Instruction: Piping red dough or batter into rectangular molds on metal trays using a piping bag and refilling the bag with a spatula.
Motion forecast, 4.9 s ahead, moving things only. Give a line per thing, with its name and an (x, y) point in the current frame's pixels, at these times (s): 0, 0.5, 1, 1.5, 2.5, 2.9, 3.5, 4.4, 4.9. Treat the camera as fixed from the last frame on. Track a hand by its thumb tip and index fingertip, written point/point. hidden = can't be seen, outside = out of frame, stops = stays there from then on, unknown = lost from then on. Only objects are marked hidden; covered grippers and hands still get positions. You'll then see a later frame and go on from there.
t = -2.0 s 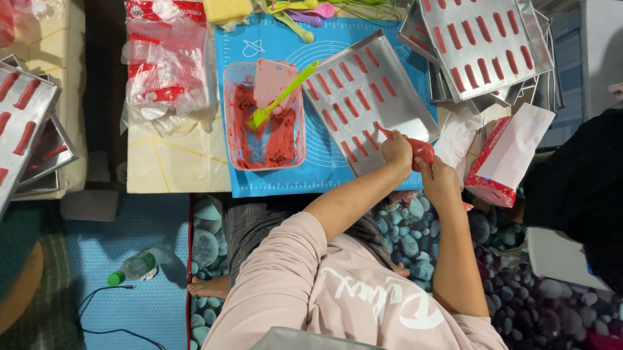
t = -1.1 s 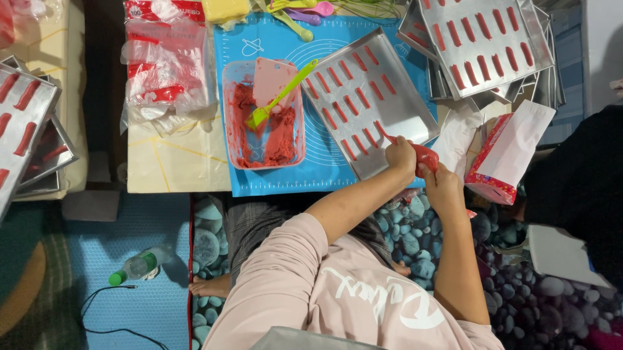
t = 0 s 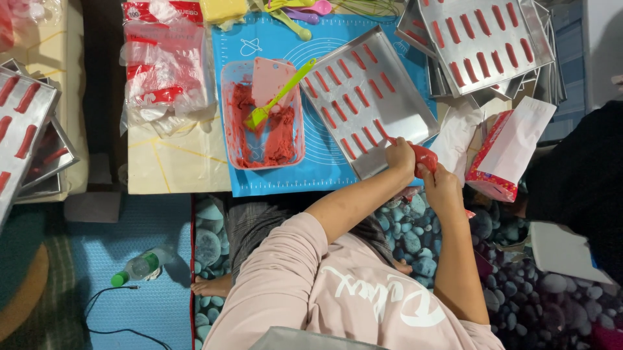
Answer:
piping bag of red dough: (421, 156) (427, 159) (442, 158) (439, 158) (421, 163) (419, 164) (418, 168) stops
left hand: (402, 138)/(417, 145) (423, 137)/(421, 146) (395, 173)/(395, 164) (363, 170)/(364, 170) (429, 151)/(418, 155) (422, 143)/(422, 152) (411, 135)/(414, 150) (407, 136)/(412, 151) (407, 138)/(413, 153)
right hand: (420, 166)/(427, 175) (427, 168)/(431, 178) (444, 167)/(446, 177) (440, 166)/(442, 176) (418, 179)/(422, 178) (413, 175)/(422, 180) stops

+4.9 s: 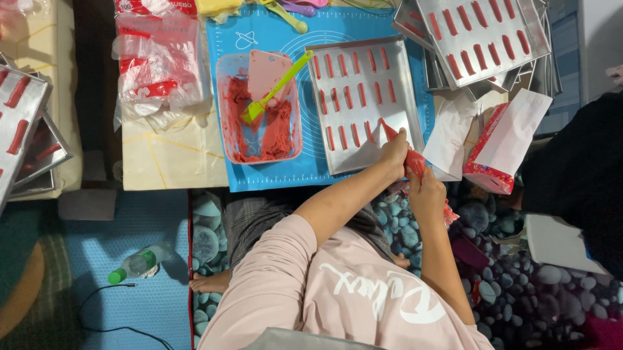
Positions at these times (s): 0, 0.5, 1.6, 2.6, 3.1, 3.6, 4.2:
piping bag of red dough: (413, 160) (414, 161) (416, 169) (418, 172) (426, 173) (427, 152) (423, 152)
left hand: (401, 129)/(408, 145) (402, 130)/(409, 145) (403, 137)/(410, 154) (405, 140)/(412, 156) (419, 138)/(421, 154) (411, 117)/(420, 133) (410, 119)/(418, 134)
right hand: (406, 169)/(415, 167) (407, 169)/(417, 170) (409, 178)/(417, 183) (410, 180)/(421, 185) (421, 181)/(429, 187) (422, 161)/(428, 166) (418, 158)/(424, 166)

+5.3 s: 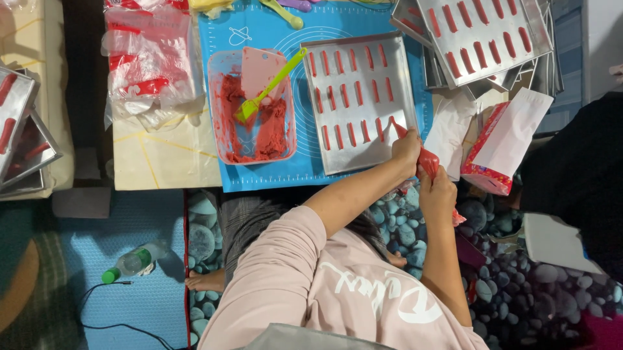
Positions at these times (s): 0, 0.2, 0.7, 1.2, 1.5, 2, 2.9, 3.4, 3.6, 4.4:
piping bag of red dough: (426, 160) (427, 163) (428, 171) (428, 175) (428, 175) (429, 175) (382, 164) (281, 135) (283, 135) (276, 137)
left hand: (414, 128)/(422, 140) (413, 131)/(423, 143) (415, 137)/(424, 150) (415, 142)/(424, 155) (417, 144)/(424, 155) (416, 145)/(423, 156) (398, 159)/(382, 142) (295, 135)/(258, 111) (292, 136)/(263, 110) (288, 134)/(265, 116)
right hand: (420, 168)/(427, 175) (422, 171)/(427, 177) (419, 177)/(428, 181) (417, 182)/(428, 185) (418, 183)/(428, 185) (420, 182)/(428, 187) (380, 195)/(398, 186) (293, 164)/(296, 154) (293, 166)/(290, 156) (382, 152)/(382, 149)

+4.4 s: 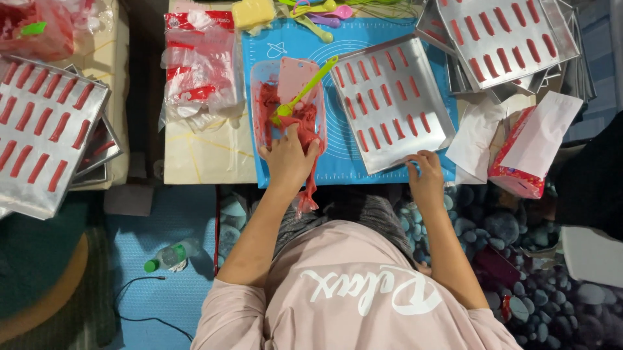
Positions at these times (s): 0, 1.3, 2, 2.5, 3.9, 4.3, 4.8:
piping bag of red dough: (306, 146) (336, 165) (319, 154) (312, 144) (318, 116) (319, 132) (331, 140)
left hand: (317, 142)/(297, 127) (299, 175)/(300, 169) (316, 151)/(315, 147) (308, 134)/(305, 132) (289, 136)/(291, 133) (279, 119)/(286, 115) (298, 151)/(302, 155)
right hand: (409, 161)/(409, 158) (349, 146)/(344, 146) (330, 153)/(325, 145) (318, 137)/(316, 136) (349, 121)/(346, 124) (341, 129)/(334, 134) (346, 116)/(336, 119)

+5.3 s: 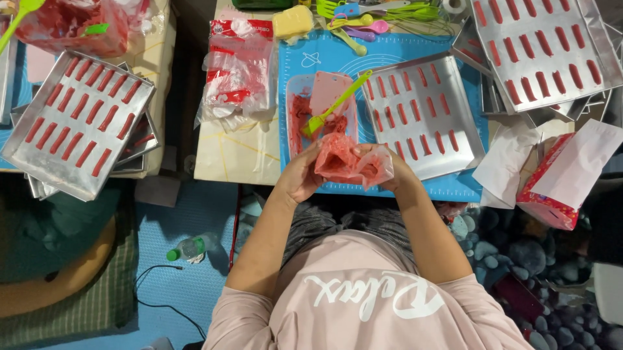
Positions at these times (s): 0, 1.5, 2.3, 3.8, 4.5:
piping bag of red dough: (350, 161) (346, 166) (337, 168) (336, 164) (338, 162)
green spatula: (338, 102) (338, 102) (338, 102) (343, 131) (377, 125)
left hand: (320, 143)/(329, 138) (307, 169)/(313, 166) (315, 186)/(306, 175) (336, 78)/(339, 75) (328, 143)/(328, 149)
right hand: (381, 137)/(367, 136) (380, 142)/(370, 155) (357, 143)/(360, 139) (368, 133)/(368, 128) (392, 124)/(396, 122)

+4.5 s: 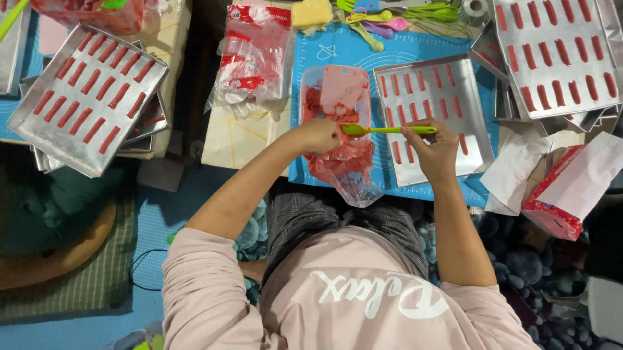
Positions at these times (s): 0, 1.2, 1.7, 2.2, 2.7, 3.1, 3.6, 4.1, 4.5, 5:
green spatula: (387, 129) (382, 136) (380, 139) (387, 120) (395, 117) (384, 113) (385, 75) (398, 93) (388, 106) (406, 93)
pink dough scraper: (342, 88) (342, 88) (350, 91) (341, 91) (333, 89) (334, 91) (323, 87) (327, 85) (333, 86) (334, 90)
left hand: (335, 143)/(335, 149) (327, 140)/(325, 143) (338, 87)/(347, 65) (336, 82)/(334, 80) (324, 79)/(323, 77) (324, 82)/(325, 81) (312, 82)/(312, 80) (312, 78)/(313, 76) (319, 79)/(320, 74) (321, 83)/(323, 78)
right hand: (403, 128)/(407, 126) (399, 135)/(403, 134) (392, 141)/(394, 135) (399, 132)/(402, 127) (408, 125)/(413, 120) (399, 116)/(401, 114) (398, 81)/(401, 73) (422, 91)/(431, 88) (403, 105)/(413, 99) (428, 90)/(439, 86)

